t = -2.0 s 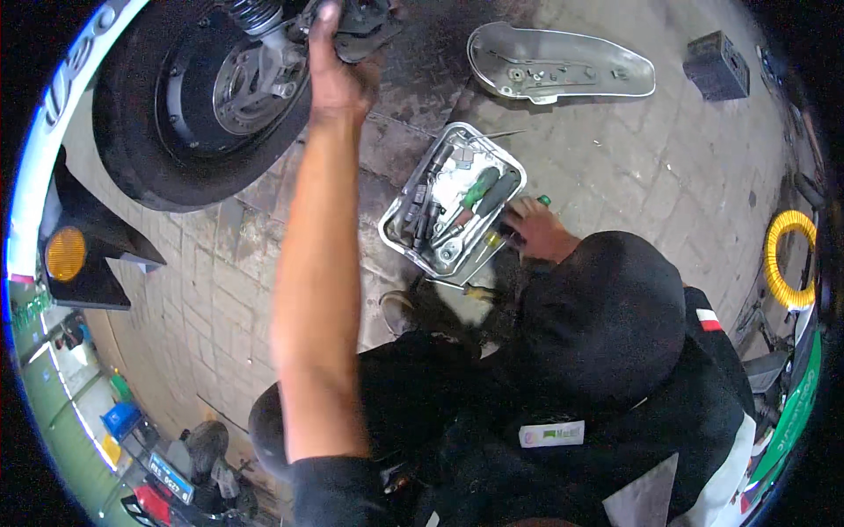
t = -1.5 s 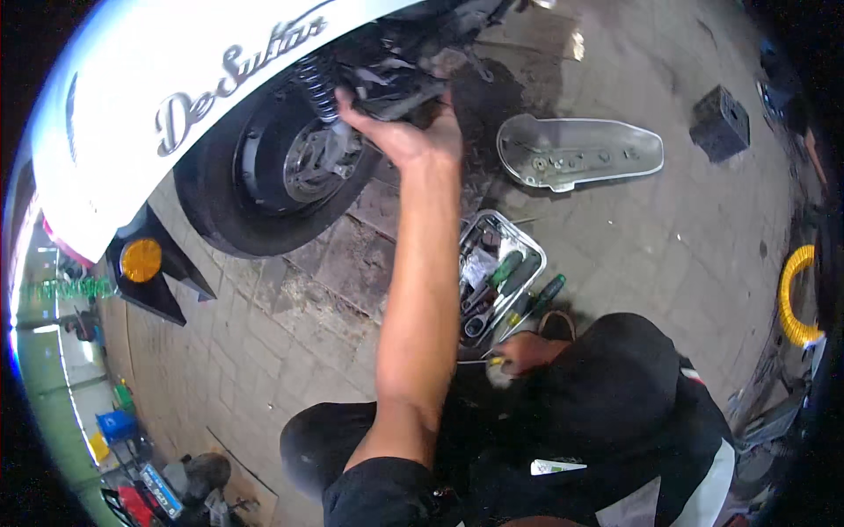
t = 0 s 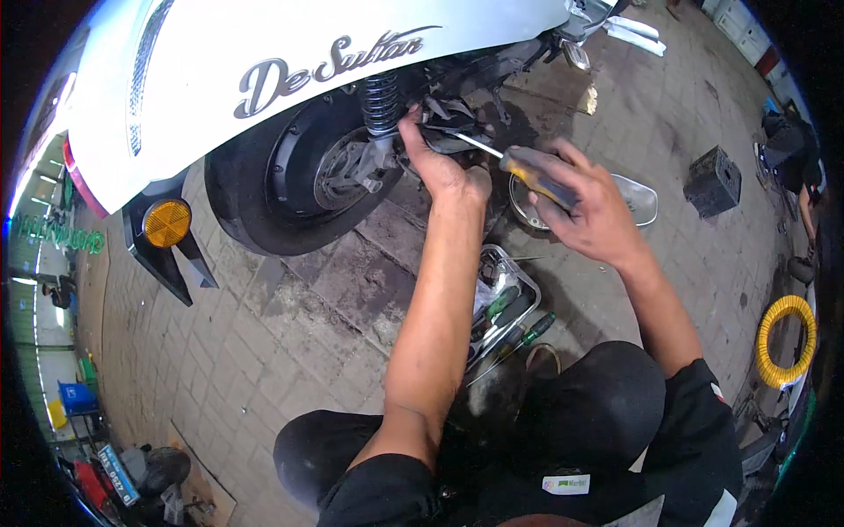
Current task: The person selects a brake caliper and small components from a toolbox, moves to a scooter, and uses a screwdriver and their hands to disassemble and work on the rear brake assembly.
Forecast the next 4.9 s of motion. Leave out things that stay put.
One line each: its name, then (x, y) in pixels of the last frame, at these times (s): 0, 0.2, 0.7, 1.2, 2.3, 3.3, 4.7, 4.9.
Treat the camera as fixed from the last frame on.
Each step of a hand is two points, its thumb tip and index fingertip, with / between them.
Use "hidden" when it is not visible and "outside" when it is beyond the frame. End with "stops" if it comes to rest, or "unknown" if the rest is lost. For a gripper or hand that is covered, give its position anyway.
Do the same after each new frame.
black brake caliper: (446, 129) (447, 132) (447, 130) (443, 128) (429, 129) (428, 124) (425, 109) (426, 111)
yellow and black handled screwdriver: (517, 166) (514, 170) (501, 174) (512, 159) (513, 155) (540, 167) (517, 156) (513, 160)
left hand: (407, 110)/(436, 103) (407, 112)/(435, 101) (399, 116)/(434, 104) (395, 113)/(435, 97) (381, 120)/(423, 92) (380, 105)/(421, 84) (377, 93)/(417, 72) (385, 90)/(414, 71)
right hand: (542, 200)/(523, 152) (537, 209)/(525, 160) (507, 199)/(510, 170) (522, 185)/(525, 159) (516, 187)/(521, 169) (543, 187)/(547, 173) (523, 173)/(531, 158) (521, 172)/(530, 169)

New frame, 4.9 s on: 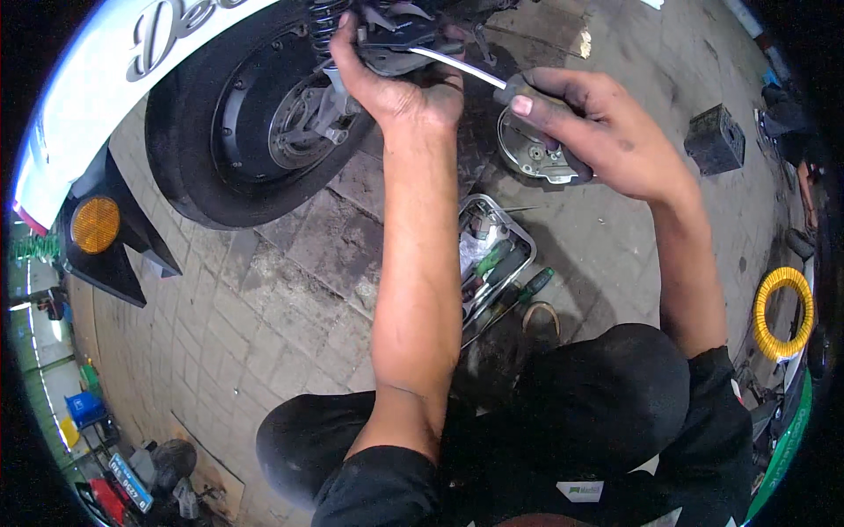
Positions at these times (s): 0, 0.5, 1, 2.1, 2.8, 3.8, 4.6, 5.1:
black brake caliper: (397, 40) (403, 36) (396, 45) (396, 60) (405, 65) (403, 74) (408, 79) (414, 85)
yellow and black handled screwdriver: (512, 91) (498, 83) (515, 84) (478, 102) (486, 87) (498, 104) (471, 110) (501, 155)
left hand: (343, 18)/outside (332, 39)/outside (328, 39)/(376, 2) (334, 51)/(381, 17) (346, 54)/(389, 26) (347, 64)/(385, 35) (360, 78)/(388, 45) (351, 93)/(392, 46)
right hand: (523, 107)/(532, 105) (499, 106)/(512, 104) (517, 102)/(531, 101) (484, 114)/(488, 111) (498, 109)/(511, 98) (505, 121)/(515, 103) (496, 138)/(475, 103) (516, 188)/(508, 148)

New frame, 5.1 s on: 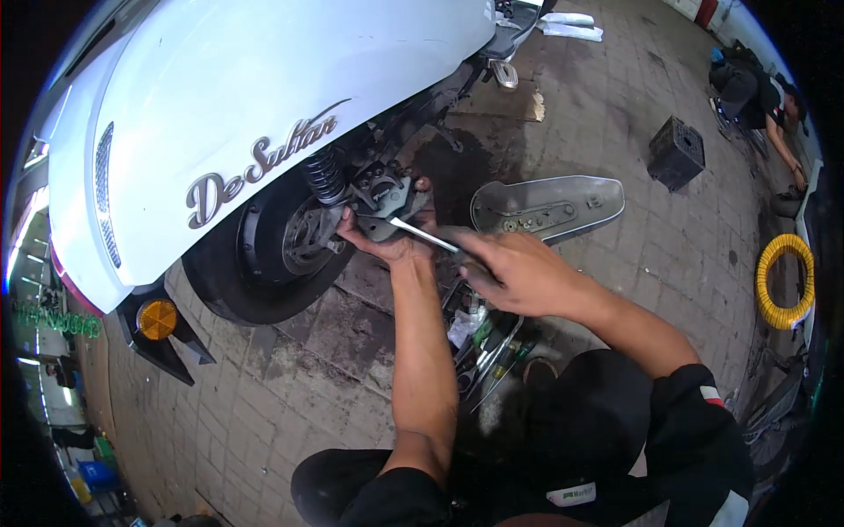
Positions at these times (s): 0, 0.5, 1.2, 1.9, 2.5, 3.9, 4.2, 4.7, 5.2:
black brake caliper: (385, 202) (389, 216) (389, 225) (387, 216) (383, 225) (349, 254) (350, 255) (372, 246) (385, 224)
yellow and black handled screwdriver: (456, 250) (429, 182) (376, 222) (359, 226) (410, 203) (353, 234) (352, 231) (368, 215) (523, 208)
left hand: (338, 216)/(363, 170) (339, 226)/(362, 181) (348, 216)/(374, 186) (364, 206)/(382, 184) (332, 226)/(367, 187) (370, 261)/(323, 252) (373, 261)/(320, 248) (397, 257)/(338, 236) (354, 247)/(358, 207)
right hand: (472, 273)/(462, 243) (416, 235)/(409, 176) (401, 239)/(393, 180) (397, 234)/(388, 185) (415, 233)/(401, 185) (374, 255)/(369, 229) (375, 254)/(368, 234) (400, 239)/(390, 224) (466, 216)/(460, 207)

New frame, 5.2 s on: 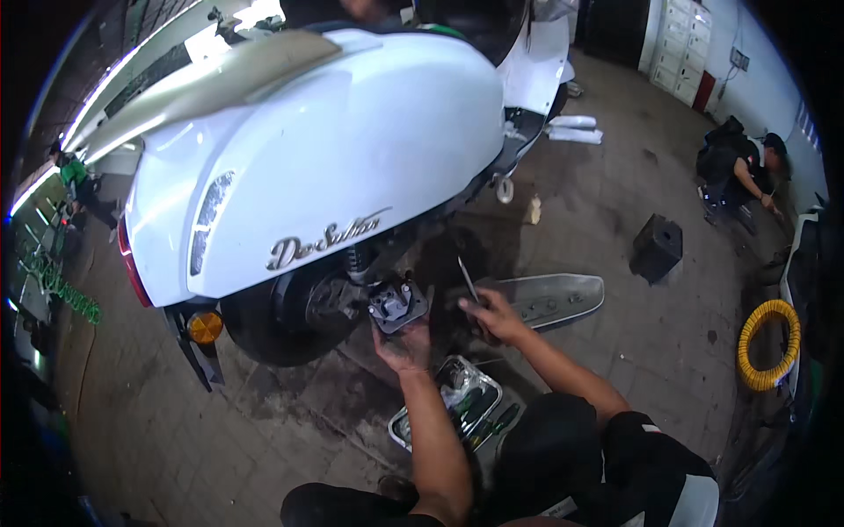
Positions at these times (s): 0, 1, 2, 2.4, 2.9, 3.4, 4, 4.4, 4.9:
black brake caliper: (397, 304) (406, 291) (391, 285) (400, 273) (401, 262) (408, 259) (412, 265) stops
yellow and black handled screwdriver: (476, 298) (515, 405) (485, 424) stops
small dark metal part: hidden hidden (454, 376) (481, 293) (415, 278) (427, 271) (439, 269) (445, 265) (448, 273)
left hand: (370, 318)/(378, 287) (366, 288)/(390, 266) (350, 279)/(374, 255) (360, 270)/(376, 239) (364, 268)/(377, 239) (371, 266)/(384, 239) (379, 267)/(391, 248) (379, 269)/(390, 249) (371, 274)/(385, 248)
right hand: (461, 305)/(458, 298) (509, 395)/(507, 380) (464, 387)/(453, 377) (475, 310)/(465, 291) (423, 284)/(404, 267) (440, 281)/(414, 265) (426, 274)/(436, 265) (426, 276)/(437, 263) (430, 284)/(430, 264)

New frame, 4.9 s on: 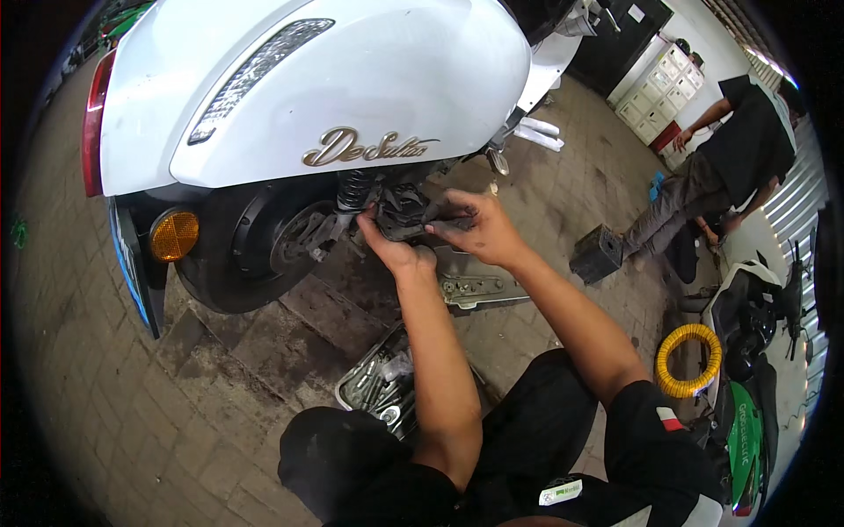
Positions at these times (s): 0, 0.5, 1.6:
black brake caliper: (402, 212) (393, 210) (373, 247)
small dark metal part: (451, 221) (456, 209) (404, 336)
left hand: (360, 209)/(378, 185) (350, 207)/(374, 178) (338, 225)/(363, 204)
right hand: (431, 229)/(432, 209) (446, 223)/(445, 199) (413, 350)/(405, 346)

